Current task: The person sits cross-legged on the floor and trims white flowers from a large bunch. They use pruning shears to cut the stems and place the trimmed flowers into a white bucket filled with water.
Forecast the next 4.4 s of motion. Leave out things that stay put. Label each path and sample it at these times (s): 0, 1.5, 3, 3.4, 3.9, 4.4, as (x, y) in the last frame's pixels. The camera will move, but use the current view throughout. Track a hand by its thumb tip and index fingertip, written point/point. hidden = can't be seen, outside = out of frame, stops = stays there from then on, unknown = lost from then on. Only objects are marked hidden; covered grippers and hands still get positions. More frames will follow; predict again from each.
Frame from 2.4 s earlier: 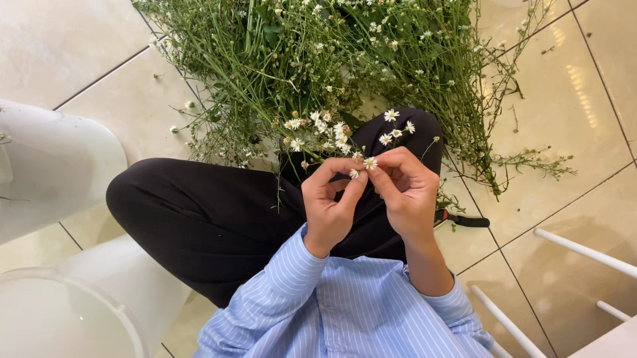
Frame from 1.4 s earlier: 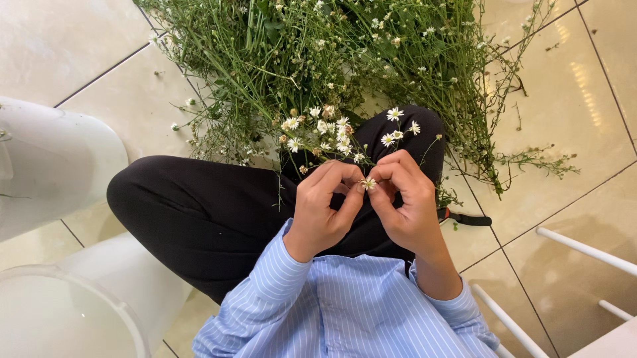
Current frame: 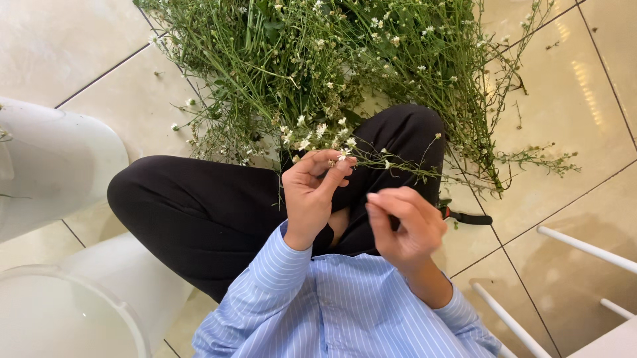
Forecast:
sprig of small white daisies: (366, 157) (366, 164) (375, 153) (368, 159) (381, 150) (383, 152)
left hand: (346, 160)/(344, 157) (344, 180)/(338, 179) (355, 174)/(354, 171) (355, 174)/(355, 174) (307, 160)/(308, 166) (352, 166)/(344, 153)
right hand: (361, 197)/(368, 195) (382, 160)/(380, 168) (362, 167)/(362, 166) (361, 170)/(360, 173) (389, 159)/(387, 160) (395, 160)/(395, 161)

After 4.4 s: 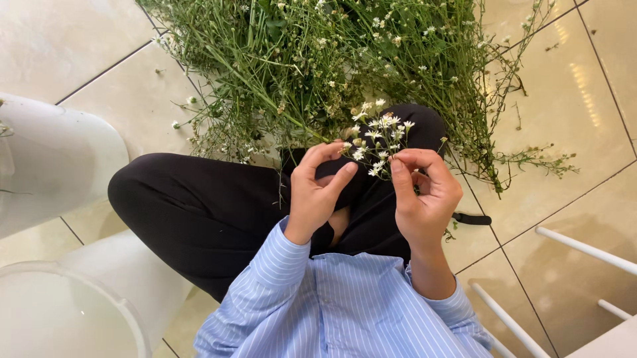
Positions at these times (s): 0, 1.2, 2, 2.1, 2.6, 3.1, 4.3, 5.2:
sprig of small white daisies: (384, 149) (363, 164) (363, 158) (363, 158) (376, 155) (401, 147) (369, 166) (395, 170)
left hand: (353, 163)/(345, 151) (357, 169)/(355, 162) (360, 169)/(364, 159) (360, 170)/(362, 164) (343, 172)/(353, 171) (311, 156)/(328, 183) (417, 174)/(425, 165) (380, 184)/(353, 120)
right hand: (396, 157)/(396, 158) (368, 180)/(369, 174) (366, 159)/(365, 166) (369, 161)/(365, 168) (396, 152)/(397, 153) (432, 143)/(433, 145) (431, 189)/(435, 160) (452, 184)/(454, 181)

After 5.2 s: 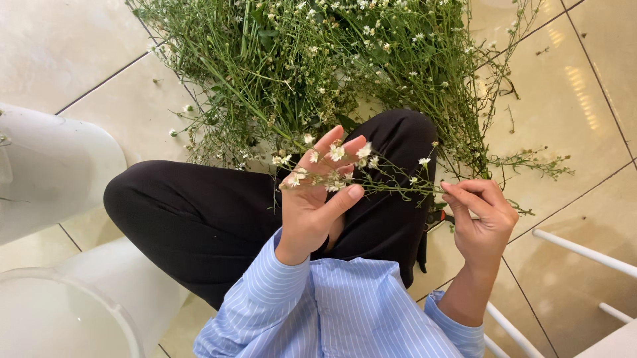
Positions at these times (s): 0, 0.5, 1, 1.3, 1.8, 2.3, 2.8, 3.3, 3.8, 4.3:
sprig of small white daisies: (383, 176) (382, 167) (377, 167) (370, 165) (367, 158) (369, 157) (368, 156) (370, 156) (377, 155) (380, 155)
left hand: (365, 190)/(338, 128) (340, 176)/(326, 140) (329, 171)/(318, 145) (338, 170)/(323, 141) (341, 174)/(333, 146) (344, 173)/(327, 146) (347, 177)/(343, 165) (347, 174)/(342, 167) (348, 177)/(342, 172) (357, 181)/(355, 170)
right hand: (441, 189)/(443, 186) (453, 184)/(454, 180) (444, 185)/(445, 180) (412, 186)/(427, 168) (355, 171)/(362, 150) (351, 168)/(355, 157) (356, 168)/(352, 159) (357, 163)/(351, 160) (358, 172)/(362, 170) (366, 171)/(366, 162)

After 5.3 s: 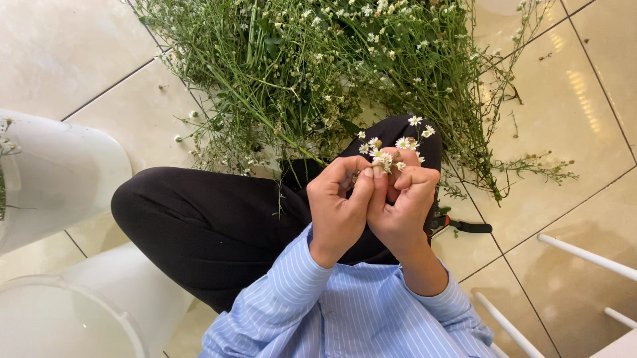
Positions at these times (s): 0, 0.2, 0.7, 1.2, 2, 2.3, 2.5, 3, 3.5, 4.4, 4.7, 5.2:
sprig of small white daisies: (395, 157) (400, 154) (415, 157) (407, 163) (419, 145) (441, 142) (406, 174) (392, 180) (384, 191) (368, 189) stops
left hand: (367, 172)/(374, 170) (367, 164)/(371, 162) (320, 142)/(320, 139) (378, 170)/(380, 167) (340, 151)/(345, 151) (353, 160)/(342, 145) (370, 176)/(339, 121) (321, 192)/(295, 130) (325, 194)/(325, 194) (310, 202)/(303, 214) (304, 196)/(304, 198) (303, 191)/(305, 193)
right hand: (380, 168)/(398, 187) (385, 172)/(403, 191) (398, 161)/(436, 180) (378, 178)/(406, 197) (450, 168)/(444, 168) (454, 175)/(456, 177) (443, 189)/(444, 192) (441, 191)/(436, 196) (436, 192)/(429, 198) (419, 198)/(415, 198) (421, 198)/(416, 197) (423, 197)/(419, 203)

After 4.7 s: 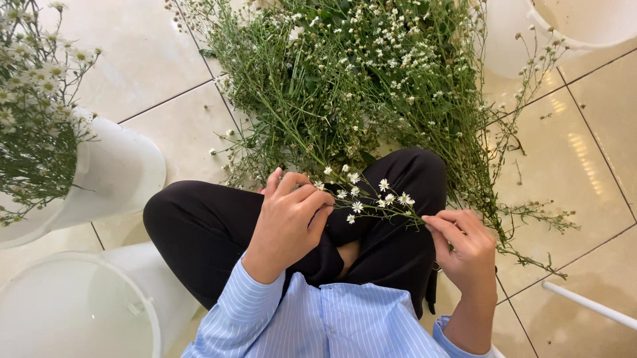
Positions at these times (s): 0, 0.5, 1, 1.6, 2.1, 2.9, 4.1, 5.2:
sprig of small white daisies: (386, 206) (389, 208) (387, 202) (423, 186) (427, 190) (422, 192) (408, 204) (406, 206)
left hand: (330, 204)/(329, 206) (329, 201)/(330, 202) (324, 182)/(329, 180) (323, 155)/(326, 159) (312, 141)/(314, 139) (367, 161)/(364, 161) (331, 195)/(331, 197) (335, 195)/(332, 205)
right hand: (430, 220)/(426, 219) (432, 219)/(429, 224) (428, 219)/(427, 225) (469, 220)/(469, 219) (467, 221)/(466, 220) (465, 220)/(464, 222) (460, 220)/(457, 223) (458, 219)/(455, 222)

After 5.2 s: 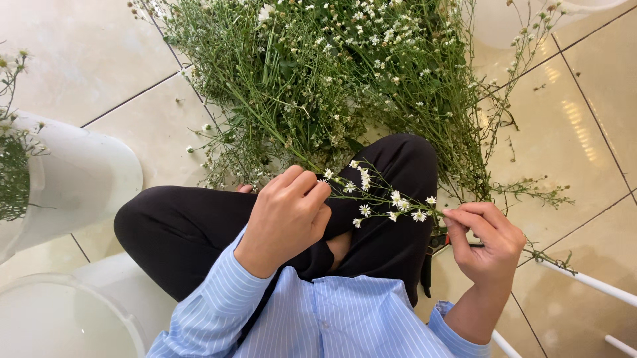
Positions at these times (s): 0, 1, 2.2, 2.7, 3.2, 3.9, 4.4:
sprig of small white daisies: (393, 201) (397, 186) (394, 192) (388, 196) (391, 202) (403, 189) (361, 191)
left hand: (315, 195)/(313, 207) (305, 166)/(308, 166) (305, 175)/(305, 178) (300, 178)/(293, 180) (314, 188)/(303, 197) (311, 149)/(299, 155) (401, 219)/(403, 193)
right hand: (449, 209)/(446, 214) (457, 209)/(455, 210) (454, 208)/(451, 211) (448, 210)/(448, 216) (453, 210)/(451, 216) (457, 211)/(456, 212) (394, 201)/(395, 205)

